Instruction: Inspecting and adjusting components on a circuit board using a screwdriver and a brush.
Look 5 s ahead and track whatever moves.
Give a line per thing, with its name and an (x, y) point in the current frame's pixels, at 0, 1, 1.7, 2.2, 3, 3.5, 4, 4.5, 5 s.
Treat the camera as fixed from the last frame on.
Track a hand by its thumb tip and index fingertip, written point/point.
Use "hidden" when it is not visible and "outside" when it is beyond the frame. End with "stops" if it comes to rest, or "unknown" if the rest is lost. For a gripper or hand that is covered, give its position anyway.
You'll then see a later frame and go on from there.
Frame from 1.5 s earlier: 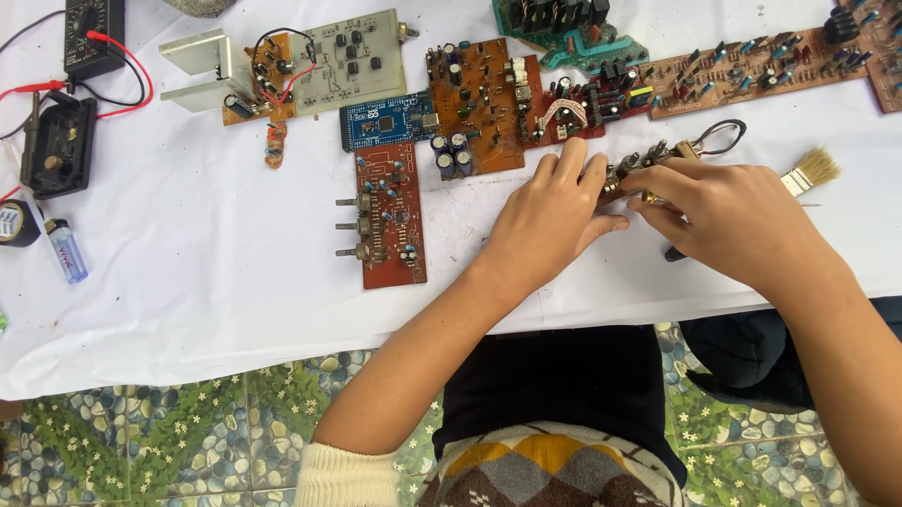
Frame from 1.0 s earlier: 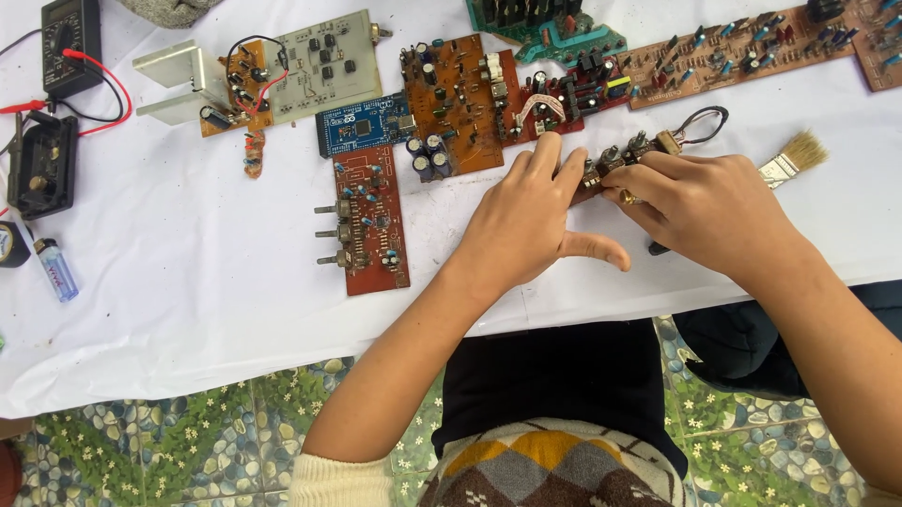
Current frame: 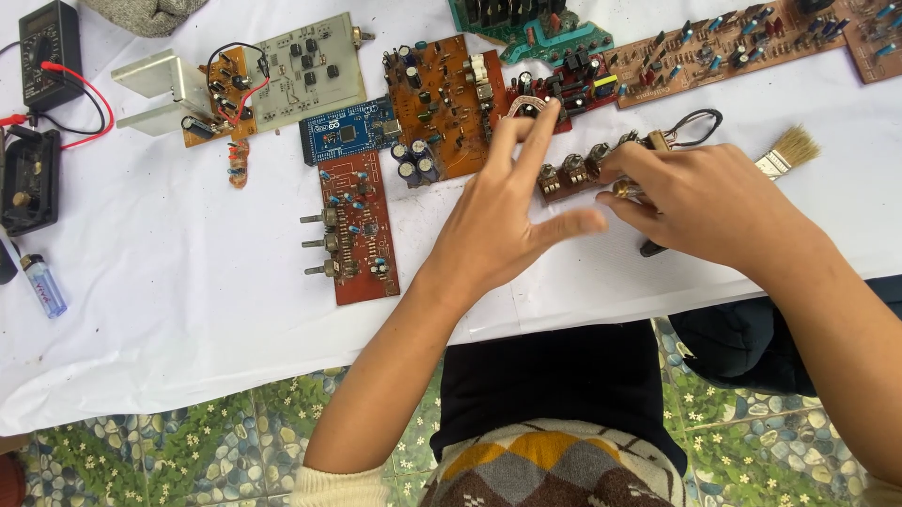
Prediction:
narrow brown circuit board with potentiometers: (598, 165) (623, 147) (597, 168) (604, 164) (607, 156) (596, 129) (603, 140) (602, 151) (593, 148)
clear-handled tester screwdriver with brass cap: (629, 192) (620, 196) (675, 168) (670, 142) (690, 137) (629, 197) (694, 174) hidden hidden
left hand: (595, 219)/(550, 100) (409, 160)/(601, 135) (509, 148)/(507, 209) (534, 162)/(554, 170) (530, 156)/(563, 159) (556, 171)/(561, 114) (567, 177)/(571, 144) (572, 186)/(573, 173) (567, 172)/(548, 139)
right hand: (613, 201)/(619, 177) (612, 194)/(576, 159) (637, 175)/(641, 166) (640, 184)/(624, 111) (653, 140)/(638, 125) (629, 182)/(604, 184) (667, 188)/(662, 180) outside outside

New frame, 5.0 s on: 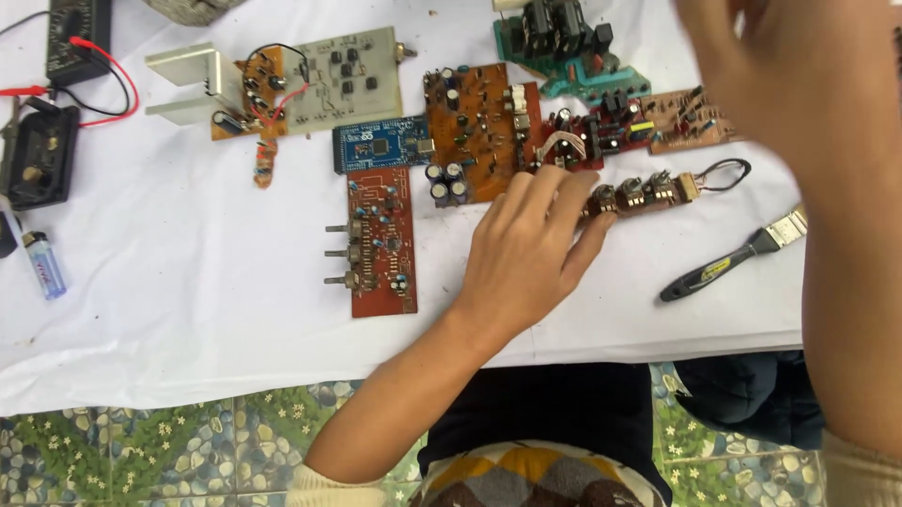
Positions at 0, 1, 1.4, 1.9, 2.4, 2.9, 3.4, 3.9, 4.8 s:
clear-handled tester screwdriver with brass cap: hidden (652, 190) (639, 199) (651, 198) (656, 195) (648, 200) (651, 199) (652, 197) (675, 147)
left hand: (609, 216)/(592, 180) (598, 223)/(612, 189) (574, 211)/(610, 197) (569, 215)/(608, 196) (589, 222)/(613, 190) (579, 218)/(611, 195) (555, 217)/(611, 193) (591, 221)/(611, 190) (605, 222)/(614, 189)
right hand: outside/(762, 38) (783, 97)/(729, 150) (747, 114)/(693, 163) (791, 116)/(722, 161) (810, 114)/(730, 155) (780, 118)/(716, 157) (806, 112)/(728, 150) (782, 114)/(712, 152) (743, 74)/(691, 95)

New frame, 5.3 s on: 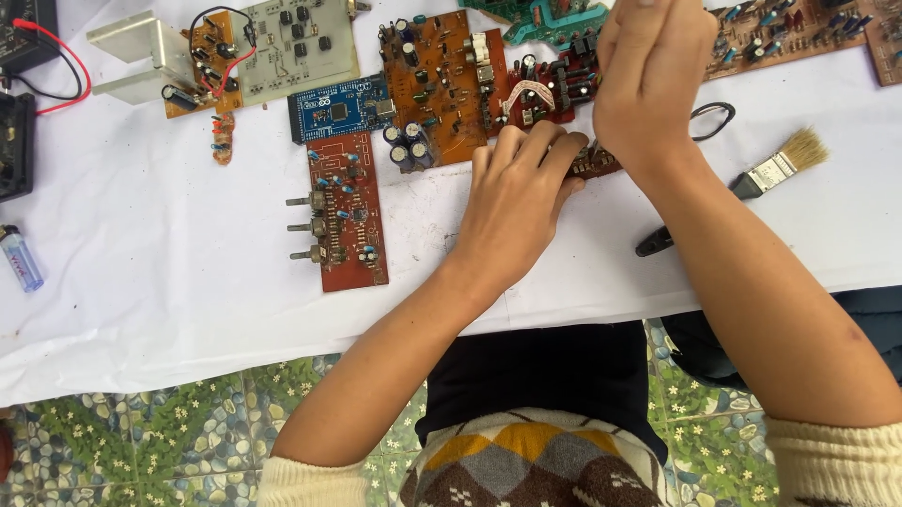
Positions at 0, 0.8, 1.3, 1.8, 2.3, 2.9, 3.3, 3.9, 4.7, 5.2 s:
clear-handled tester screwdriver with brass cap: (593, 145) (595, 145) hidden hidden hidden hidden hidden (601, 95) hidden hidden
left hand: (574, 179)/(582, 146) (566, 178)/(575, 155) (570, 178)/(578, 143) (570, 177)/(576, 146) (571, 175)/(578, 149) (570, 173)/(575, 148) (571, 172)/(574, 150) (573, 172)/(570, 155) (569, 166)/(567, 163) (528, 176)/(570, 147)
right hand: outside/(612, 72) outside/(607, 22) outside/(623, 27) outside/(623, 57) outside/(626, 71) outside/(611, 68) (665, 13)/(616, 72) (632, 27)/(597, 68) (589, 40)/(571, 85) (564, 82)/(556, 111)

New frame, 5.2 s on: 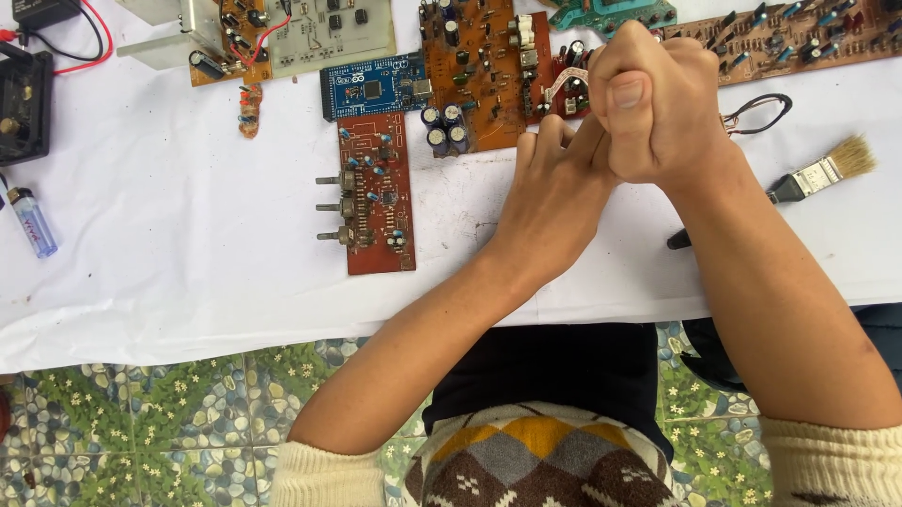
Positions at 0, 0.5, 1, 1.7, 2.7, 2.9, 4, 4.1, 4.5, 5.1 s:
clear-handled tester screwdriver with brass cap: hidden hidden hidden (773, 175) (741, 190) (732, 188) (744, 187) (742, 200) (739, 218) (732, 215)
left hand: (563, 170)/(612, 141) (569, 166)/(613, 147) (610, 166)/(623, 145) (610, 192)/(624, 151) (608, 195)/(621, 158) (608, 194)/(621, 159) (604, 193)/(620, 159) (598, 191)/(618, 162) stops
right hand: (626, 71)/(605, 102) (606, 65)/(593, 94) (664, 40)/(646, 121) (819, 156)/(834, 150) (754, 189)/(805, 182) (744, 186)/(796, 173) (767, 184)/(780, 149) (750, 211)/(762, 187) (761, 232)/(773, 207) (749, 240)/(770, 203)

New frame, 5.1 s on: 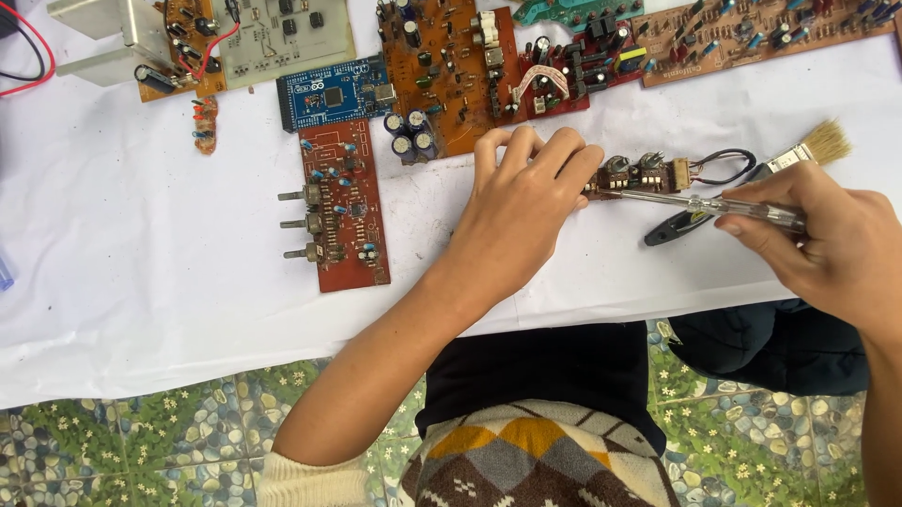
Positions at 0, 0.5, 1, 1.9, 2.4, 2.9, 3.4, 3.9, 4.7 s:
clear-handled tester screwdriver with brass cap: (710, 206) (704, 211) (700, 213) (691, 221) (692, 219) (695, 219) (696, 219) (696, 216) (795, 162)
left hand: (570, 192)/(591, 167) (572, 195)/(592, 168) (578, 200)/(593, 167) (579, 201)/(593, 164) (578, 201)/(592, 165) (578, 200)/(593, 165) (576, 201)/(592, 165) (577, 199)/(592, 164) (604, 204)/(605, 153)
right hand: (728, 230)/(747, 192) (712, 235)/(736, 206) (709, 230)/(731, 217) (695, 230)/(726, 221) (693, 229)/(727, 221) (700, 228)/(729, 222) (701, 229)/(731, 223) (702, 226)/(731, 224) (773, 207)/(794, 187)

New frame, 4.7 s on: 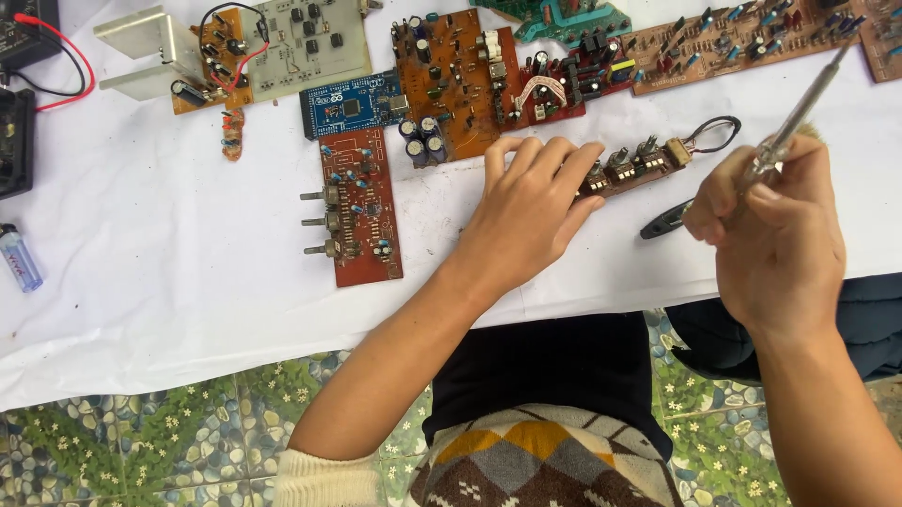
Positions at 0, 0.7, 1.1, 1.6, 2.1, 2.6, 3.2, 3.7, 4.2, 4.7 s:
clear-handled tester screwdriver with brass cap: (768, 155) (643, 187) (634, 191) (633, 190) (629, 189) (628, 194) (633, 192) (627, 191) (643, 186) (715, 164)
left hand: (599, 201)/(598, 153) (598, 208)/(593, 157) (593, 208)/(590, 167) stops
right hand: (752, 196)/(769, 177) (631, 190)/(619, 176) (623, 187)/(615, 184) (628, 181)/(617, 179) (630, 183)/(619, 183) (625, 191)/(646, 201) (625, 190)/(620, 188) (630, 193)/(614, 189) (637, 191)/(626, 182) (729, 184)/(739, 160)

